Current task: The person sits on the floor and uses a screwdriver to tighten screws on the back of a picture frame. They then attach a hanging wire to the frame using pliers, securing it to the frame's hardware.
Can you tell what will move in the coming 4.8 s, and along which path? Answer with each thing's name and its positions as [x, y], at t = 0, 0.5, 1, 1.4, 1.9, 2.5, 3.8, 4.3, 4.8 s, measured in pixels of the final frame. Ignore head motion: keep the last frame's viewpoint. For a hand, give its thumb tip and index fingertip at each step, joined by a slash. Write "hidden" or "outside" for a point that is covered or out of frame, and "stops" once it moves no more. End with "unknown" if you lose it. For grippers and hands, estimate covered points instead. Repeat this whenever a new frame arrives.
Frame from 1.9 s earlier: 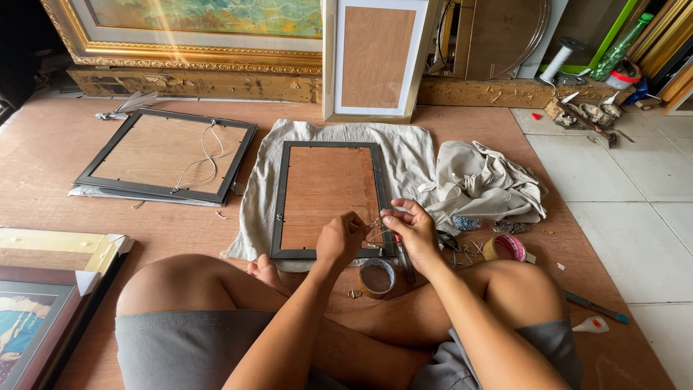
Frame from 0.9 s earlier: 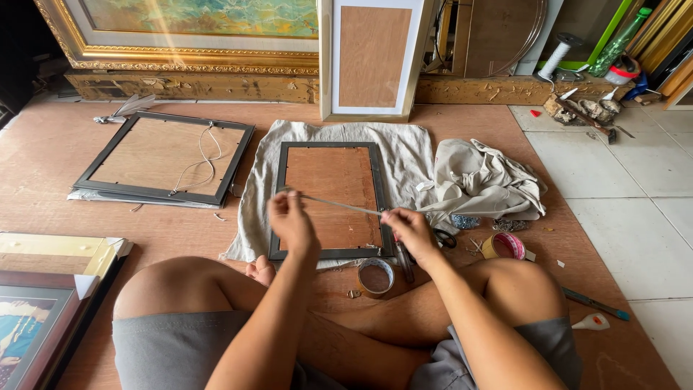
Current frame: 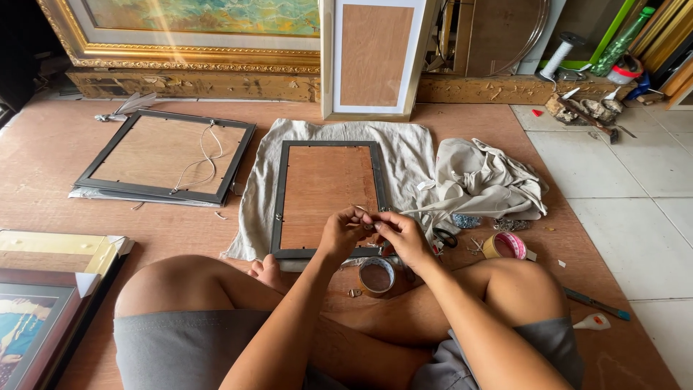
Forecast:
white hanging cord: [368, 217] [368, 216] [370, 219] [371, 218] [370, 219] [377, 230] [385, 241] stops
left hand: [374, 226]/[374, 221] [372, 224]/[364, 215] [375, 235]/[372, 224] [374, 233]/[365, 224] [372, 236]/[364, 221] [373, 234]/[373, 230] [373, 240]/[373, 238] [372, 239]/[369, 239] [372, 234]/[373, 236]
right hand: [376, 219]/[371, 212] [380, 222]/[382, 214] [381, 231]/[386, 226] [384, 229]/[394, 224] [380, 233]/[390, 224] stops

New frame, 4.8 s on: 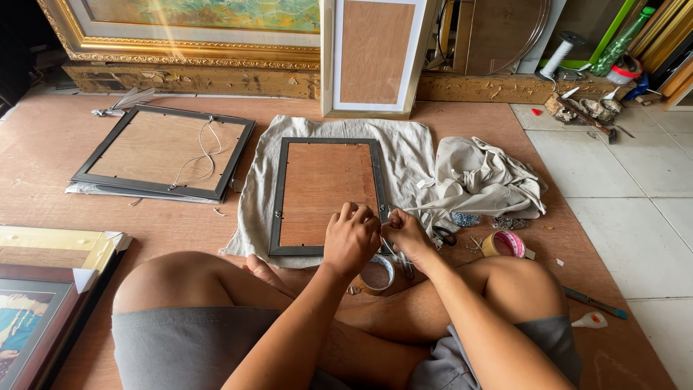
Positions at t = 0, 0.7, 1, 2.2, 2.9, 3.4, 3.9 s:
left hand: [373, 232]/[374, 234] [378, 236]/[374, 233] [374, 234]/[375, 232] [377, 230]/[376, 231] [375, 233]/[373, 233] [369, 218]/[375, 222] [381, 243]/[380, 228]

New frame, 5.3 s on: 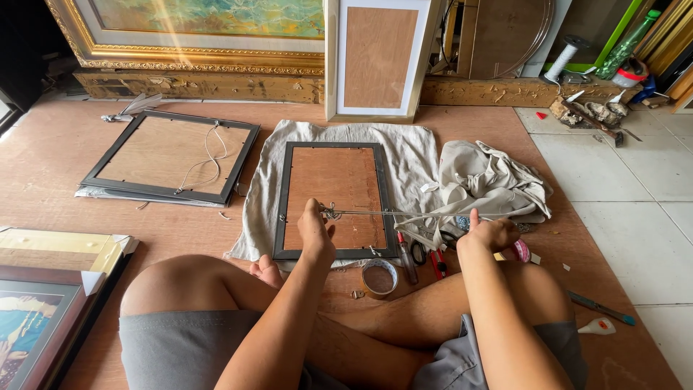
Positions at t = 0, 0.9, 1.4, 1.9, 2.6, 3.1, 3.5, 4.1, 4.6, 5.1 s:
white hanging cord: [390, 214] [368, 231] [364, 228] [366, 231] [361, 228] [356, 225] [375, 230] [376, 232] [373, 235] [379, 238]
left hand: [322, 206]/[320, 210] [366, 222]/[362, 223] [356, 226]/[347, 218] [353, 230]/[355, 226] [339, 219]/[339, 221] [340, 221]/[342, 217] [360, 236]/[349, 226] [361, 231]/[358, 219] [355, 235]/[364, 234] [366, 222]/[356, 237]
right hand: [510, 222]/[513, 226] [373, 229]/[370, 239] [375, 227]/[372, 234] [381, 227]/[378, 218] [377, 230]/[380, 235] [386, 227]/[388, 232] [397, 227]/[398, 231] [400, 217]/[398, 218] [379, 225]/[377, 232] [393, 222]/[394, 230]

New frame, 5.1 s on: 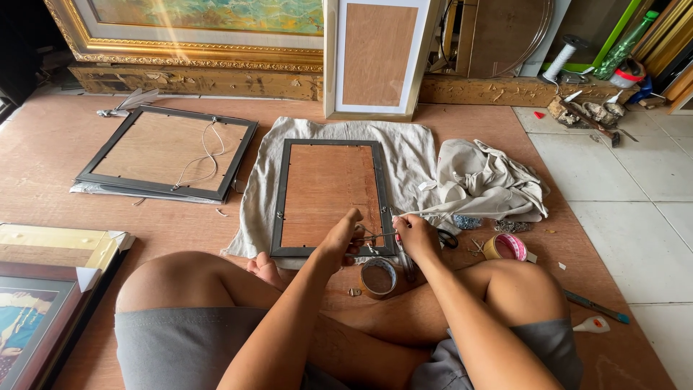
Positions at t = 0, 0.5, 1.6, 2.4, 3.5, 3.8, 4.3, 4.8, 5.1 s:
white hanging cord: [377, 236] [383, 237] [384, 256] [416, 219] [360, 225] [362, 226] [376, 245] [396, 230] [376, 240]
left hand: [364, 220]/[354, 235] [362, 242]/[358, 237] [354, 260]/[350, 250] [356, 277]/[351, 271] [311, 206]/[321, 207] [310, 205]/[319, 206] [375, 242]/[375, 251] [356, 223]/[356, 225] [366, 232]/[370, 227]
right hand: [391, 220]/[391, 228] [399, 216]/[398, 227] [390, 220]/[388, 223] [437, 193]/[437, 186] [417, 236]/[428, 238] [423, 231]/[430, 233] [377, 224]/[382, 241] [413, 215]/[417, 227] [375, 219]/[370, 214]

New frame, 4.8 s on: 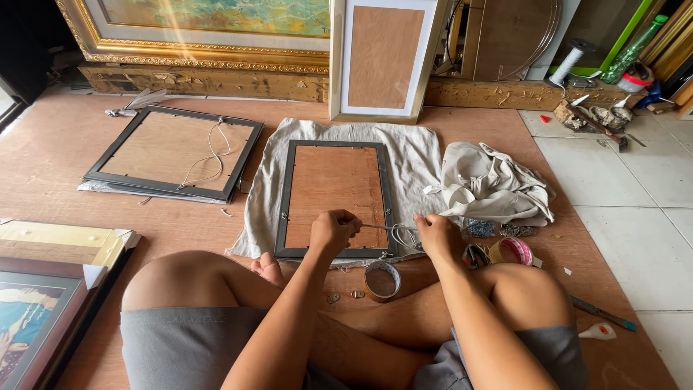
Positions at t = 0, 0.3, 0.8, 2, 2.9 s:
white hanging cord: [398, 232] [379, 242] [373, 234] [370, 235] [304, 225]
left hand: [359, 225]/[359, 226] [369, 234]/[373, 229] [362, 229]/[358, 221] [366, 231]/[368, 226] [271, 215]/[278, 210]
right hand: [416, 217]/[421, 229] [378, 221]/[373, 216] [372, 231]/[372, 233] [367, 236]/[368, 235] [298, 204]/[298, 210]

